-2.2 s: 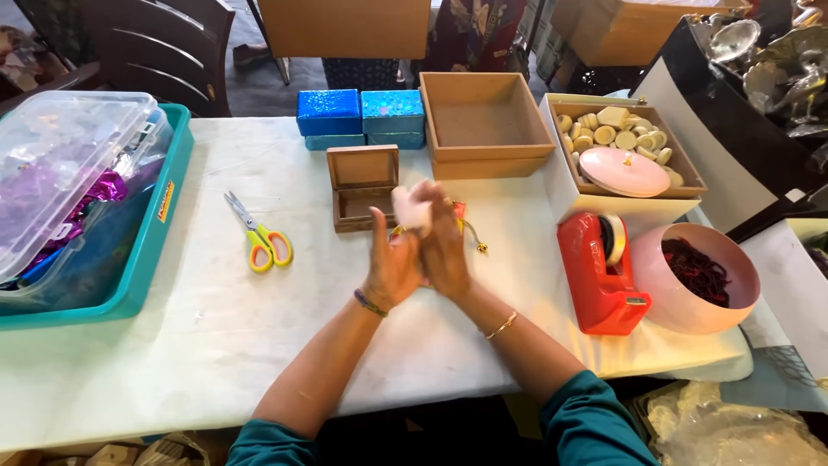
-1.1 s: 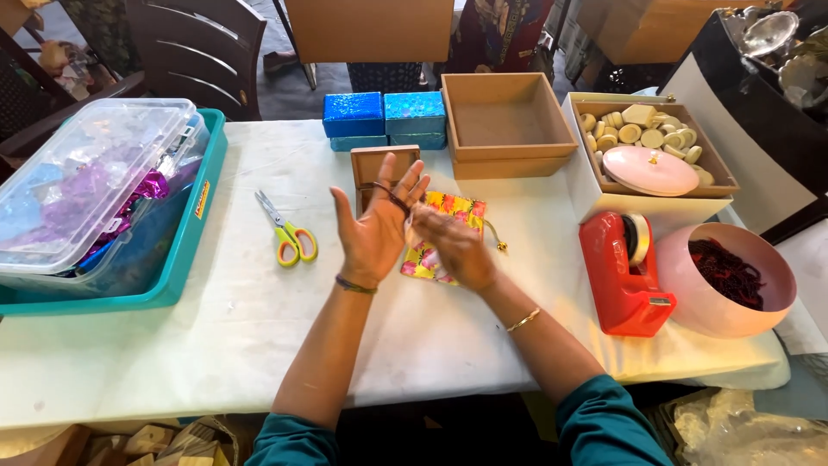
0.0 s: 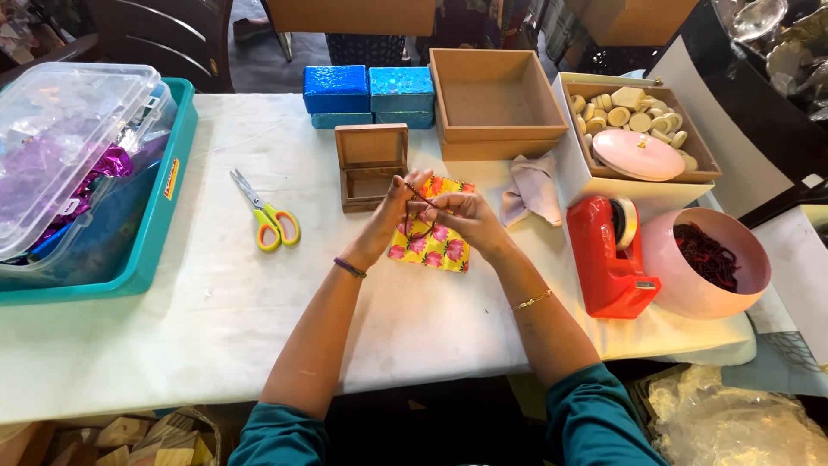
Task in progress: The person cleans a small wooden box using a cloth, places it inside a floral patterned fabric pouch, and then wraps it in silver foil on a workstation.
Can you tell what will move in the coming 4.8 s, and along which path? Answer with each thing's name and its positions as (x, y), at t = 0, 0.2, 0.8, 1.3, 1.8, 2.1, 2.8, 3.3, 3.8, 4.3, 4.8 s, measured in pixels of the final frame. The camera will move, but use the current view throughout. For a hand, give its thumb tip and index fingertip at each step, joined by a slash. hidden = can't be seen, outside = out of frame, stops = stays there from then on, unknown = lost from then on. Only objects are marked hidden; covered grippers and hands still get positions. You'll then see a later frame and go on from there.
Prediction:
dark red bead string: (415, 201) (430, 226) (422, 213) (415, 223) (428, 231) (425, 226) (414, 213) hidden hidden hidden hidden
yellow floral fabric pouch: (433, 236) (433, 236) (433, 236) (461, 220) (455, 203) (450, 205) (447, 209) (455, 219) (448, 203) (450, 207) (450, 219)
left hand: (395, 180)/(424, 167) (397, 181)/(431, 209) (393, 189)/(442, 206) (394, 184)/(437, 197) (430, 211)/(438, 218) (437, 225)/(436, 230) (392, 187)/(412, 196) (407, 193)/(405, 166) (424, 194)/(422, 185) (425, 219)/(425, 212) (416, 240)/(418, 232)
right hand: (431, 214)/(427, 215) (454, 194)/(449, 194) (431, 172)/(425, 189) (495, 184)/(493, 172) (439, 233)/(442, 225) (455, 223)/(455, 217) (449, 219)/(430, 209) (469, 205)/(448, 197) (465, 232)/(467, 160) (473, 203)/(466, 197) (492, 237)/(481, 230)

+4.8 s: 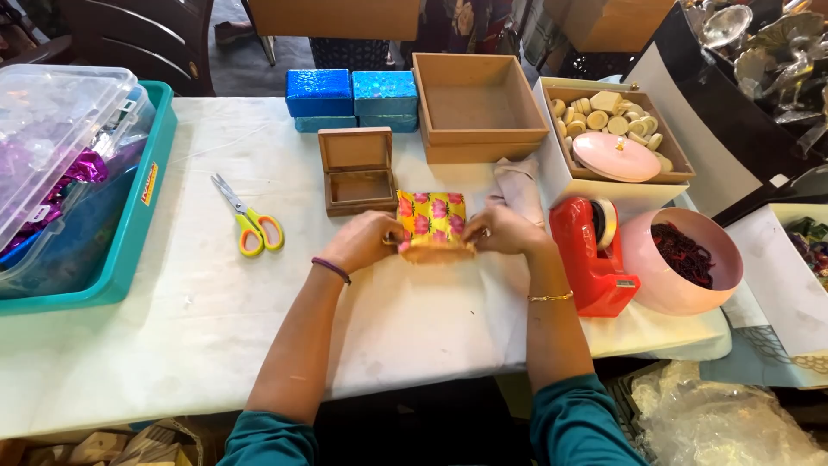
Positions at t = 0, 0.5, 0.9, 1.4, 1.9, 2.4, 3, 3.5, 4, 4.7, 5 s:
yellow floral fabric pouch: (432, 225) (435, 241) (435, 240) (428, 228) (428, 224) (424, 224) (429, 224) (430, 226) (438, 230) (444, 231) (440, 241)
left hand: (398, 246)/(399, 238) (402, 237)/(398, 233) (399, 293)/(419, 267) (407, 211)/(404, 210) (407, 215)/(398, 197) (384, 210)/(380, 202) (392, 231)/(408, 222) (404, 240)/(405, 230) (424, 222)/(424, 220) (432, 238)/(429, 204) (424, 235)/(428, 208)
right hand: (474, 243)/(463, 235) (465, 216)/(465, 200) (460, 259)/(449, 229) (453, 246)/(447, 229) (452, 218)/(459, 211) (452, 223)/(446, 214) (454, 223)/(446, 216) (453, 223)/(445, 217) (458, 231)/(459, 214) (466, 220)/(465, 209) (440, 228)/(439, 219)

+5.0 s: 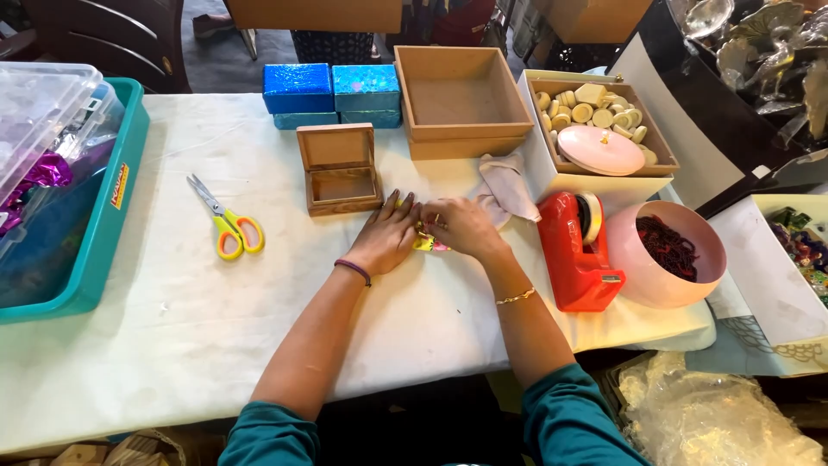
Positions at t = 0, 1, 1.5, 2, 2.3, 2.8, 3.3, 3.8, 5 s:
yellow floral fabric pouch: (430, 239) (420, 214) (337, 181) (340, 179) (368, 200) (369, 204) stops
small hinged wooden box: (340, 171) (340, 171) (340, 171) (339, 168) (369, 190) stops
left hand: (414, 233)/(417, 206) (392, 214)/(383, 206) (311, 178)/(310, 179) (325, 186)/(285, 152) (353, 208)/(324, 166) (358, 218)/(356, 200) (348, 198)/(349, 197) (342, 194)/(344, 188) (344, 216)/(347, 207)
right hand: (429, 227)/(428, 218) (448, 216)/(453, 198) (360, 175)/(368, 169) (367, 187)/(384, 160) (393, 207)/(406, 179) (391, 213)/(386, 207) (389, 220)/(396, 212) (399, 213)/(396, 207) (395, 220)/(388, 211)

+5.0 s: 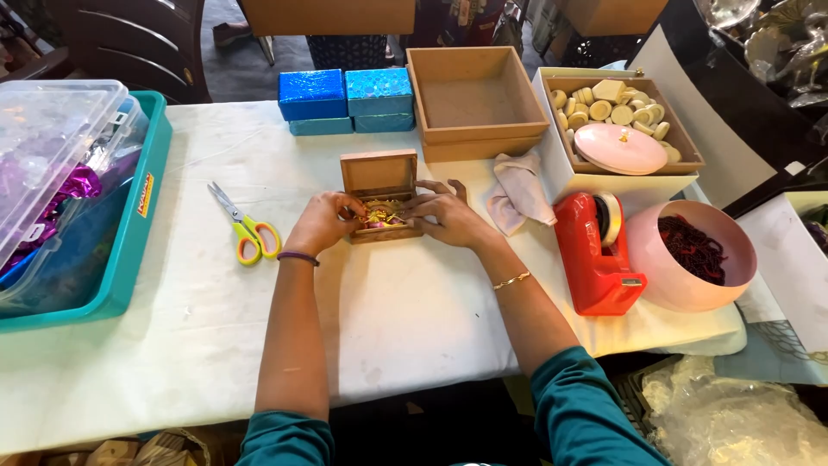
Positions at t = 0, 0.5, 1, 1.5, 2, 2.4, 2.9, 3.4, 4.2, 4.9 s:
small hinged wooden box: (382, 197) (386, 197) (385, 199) (383, 196) (389, 203) (392, 217) (383, 216) (379, 220) stops
magenta and silver foil sheet: (72, 188) (72, 188) (72, 188) (72, 188) (72, 188) (72, 188) (72, 188) (72, 188) (12, 149) (151, 157)
clear plastic bin lid: (45, 164) (45, 164) (45, 164) (45, 164) (45, 164) (45, 164) (45, 164) (45, 164) outside (39, 175)
left hand: (361, 223)/(363, 213) (366, 220)/(366, 214) (357, 204)/(363, 207) (357, 218)/(367, 210) (314, 164)/(342, 157) (362, 212)/(363, 207) (329, 168)/(339, 164) (209, 190)/(217, 180) outside (231, 157)/(216, 129)
right hand: (411, 226)/(403, 217) (411, 226)/(413, 222) (410, 224)/(412, 219) (410, 234)/(412, 223) (452, 169)/(442, 149) (429, 191)/(421, 199) (371, 253)/(373, 198) (387, 241)/(385, 191) stops

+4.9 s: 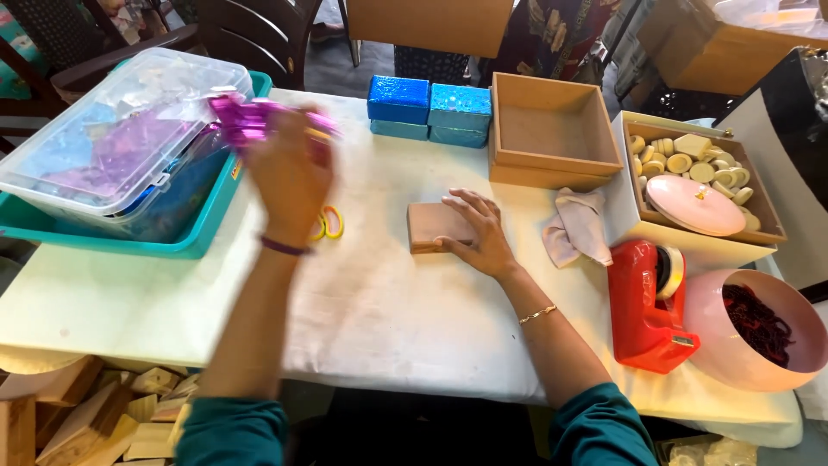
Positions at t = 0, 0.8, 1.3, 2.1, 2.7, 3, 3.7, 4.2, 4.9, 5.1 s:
small hinged wooden box: (439, 228) (464, 233) stops
magenta and silver foil sheet: (259, 126) (469, 160) (466, 207) (472, 240) (471, 239) (474, 237) (475, 252) (460, 257) (481, 188) (484, 198)
left hand: (324, 138)/(318, 111) (436, 190)/(436, 174) (427, 189)/(427, 164) (453, 210)/(455, 197) (444, 206)/(456, 189) (441, 203)/(451, 192) (434, 186)/(440, 186) (398, 166)/(402, 173) (355, 151)/(342, 151) (423, 178)/(402, 158)
right hand: (435, 244)/(445, 200) (511, 191)/(501, 186) (508, 201)/(499, 192) (486, 210)/(486, 186) (493, 210)/(486, 202) (501, 207)/(497, 201) (513, 200)/(513, 194) (513, 192)/(513, 184) (541, 189)/(537, 182) (544, 188)/(544, 179)

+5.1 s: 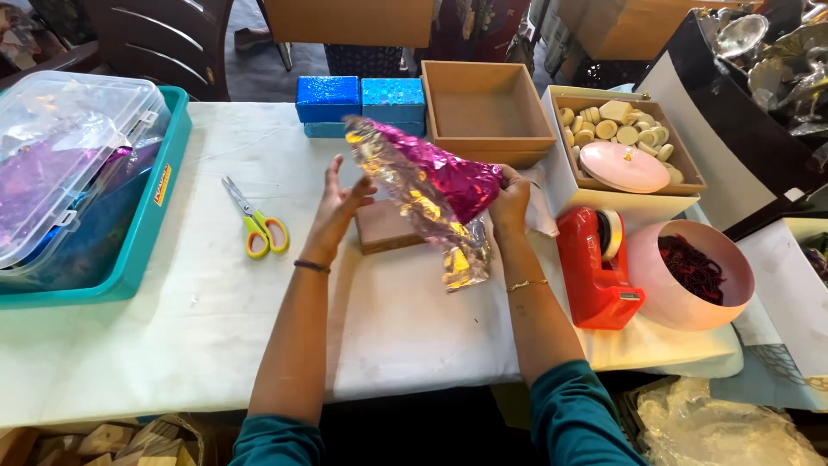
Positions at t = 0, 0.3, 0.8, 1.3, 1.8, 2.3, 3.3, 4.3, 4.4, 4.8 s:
small hinged wooden box: (386, 227) (386, 227) (386, 227) (386, 227) (386, 227) (386, 227) (386, 227) (403, 231) (370, 217) hidden
magenta and silver foil sheet: (427, 192) (419, 198) (407, 211) (400, 206) (392, 197) (380, 212) (421, 192) (458, 189) (452, 203) (441, 220)
left hand: (361, 180)/(337, 162) (386, 202)/(374, 171) (341, 186)/(343, 177) (350, 205)/(348, 177) (337, 188)/(343, 179) (337, 185)/(322, 172) (343, 172)/(325, 164) (413, 237)/(403, 234) (416, 254)/(421, 250) (392, 200)/(394, 190)
right hand: (482, 174)/(481, 165) (480, 172)/(479, 168) (468, 185)/(465, 178) (471, 199)/(469, 175) (469, 180)/(466, 168) (450, 189)/(446, 172) (456, 194)/(461, 186) (539, 155)/(533, 165) (537, 156)/(531, 158) (522, 154)/(515, 158)

